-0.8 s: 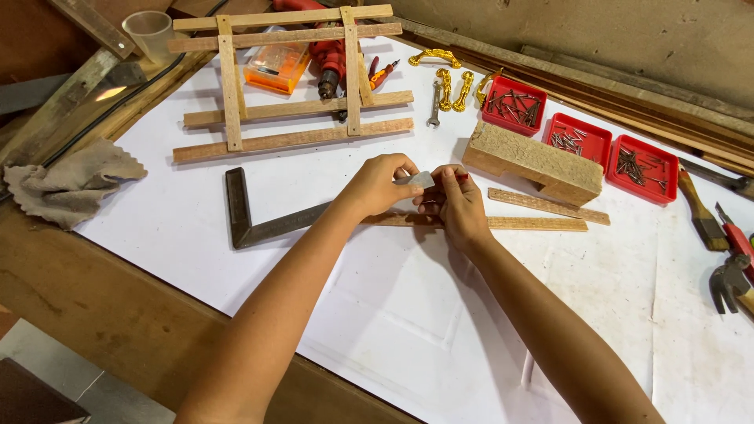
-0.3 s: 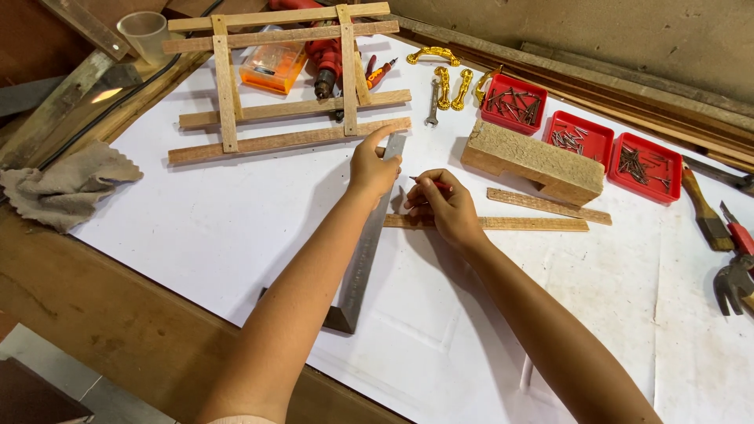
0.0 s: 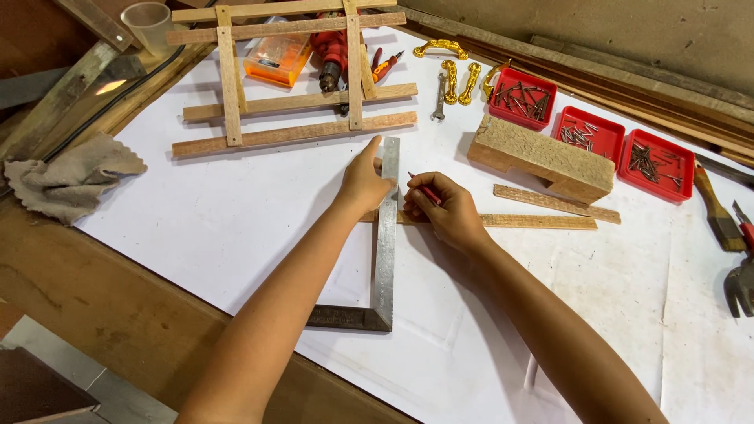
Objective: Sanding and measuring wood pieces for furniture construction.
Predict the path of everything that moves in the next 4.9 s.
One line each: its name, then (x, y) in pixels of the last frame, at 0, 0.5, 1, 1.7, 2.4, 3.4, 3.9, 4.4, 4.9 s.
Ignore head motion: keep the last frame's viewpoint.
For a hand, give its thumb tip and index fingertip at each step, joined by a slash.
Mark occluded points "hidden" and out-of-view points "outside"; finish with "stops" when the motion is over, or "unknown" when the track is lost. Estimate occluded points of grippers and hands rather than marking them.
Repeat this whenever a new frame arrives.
red pen: (428, 192) (430, 185) (422, 182) (410, 178) (419, 191) (416, 192) (417, 192) (420, 184) (397, 207)
left hand: (392, 183)/(377, 134) (374, 243)/(395, 190) (377, 249)/(386, 188) (375, 245)/(377, 186) (380, 248)/(378, 185) (381, 248)/(380, 184) (382, 248)/(381, 184) (382, 248)/(380, 187) (404, 249)/(367, 229)
right hand: (413, 191)/(410, 188) (419, 185)/(407, 180) (415, 181)/(402, 179) (402, 177)/(389, 177) (410, 197)/(406, 199) (405, 201)/(401, 203) (407, 200)/(403, 202) (413, 188)/(405, 192) (401, 221)/(392, 199)

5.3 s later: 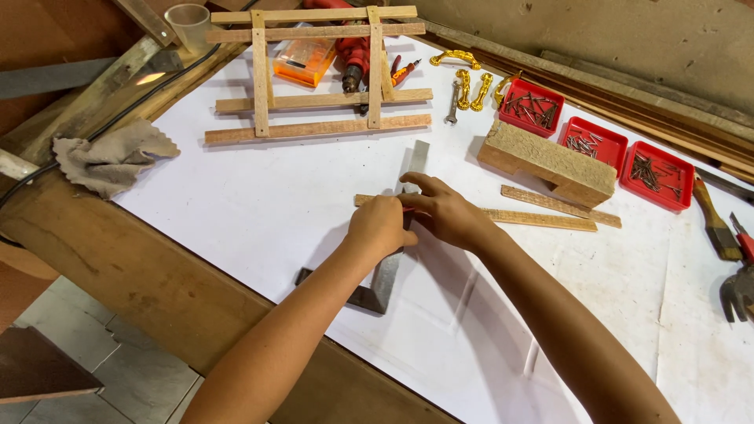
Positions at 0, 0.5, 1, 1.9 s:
metal try square with dark handle: (390, 261) (303, 191) (256, 174) (304, 169)
red pen: (412, 205) (359, 158) (339, 135) (437, 172)
left hand: (409, 241)/(395, 225) (333, 191)/(334, 169) (302, 156)/(313, 153) (438, 175)/(430, 169)
right hand: (410, 212)/(395, 197) (358, 178)/(350, 156) (334, 156)/(333, 135) (445, 180)/(436, 172)

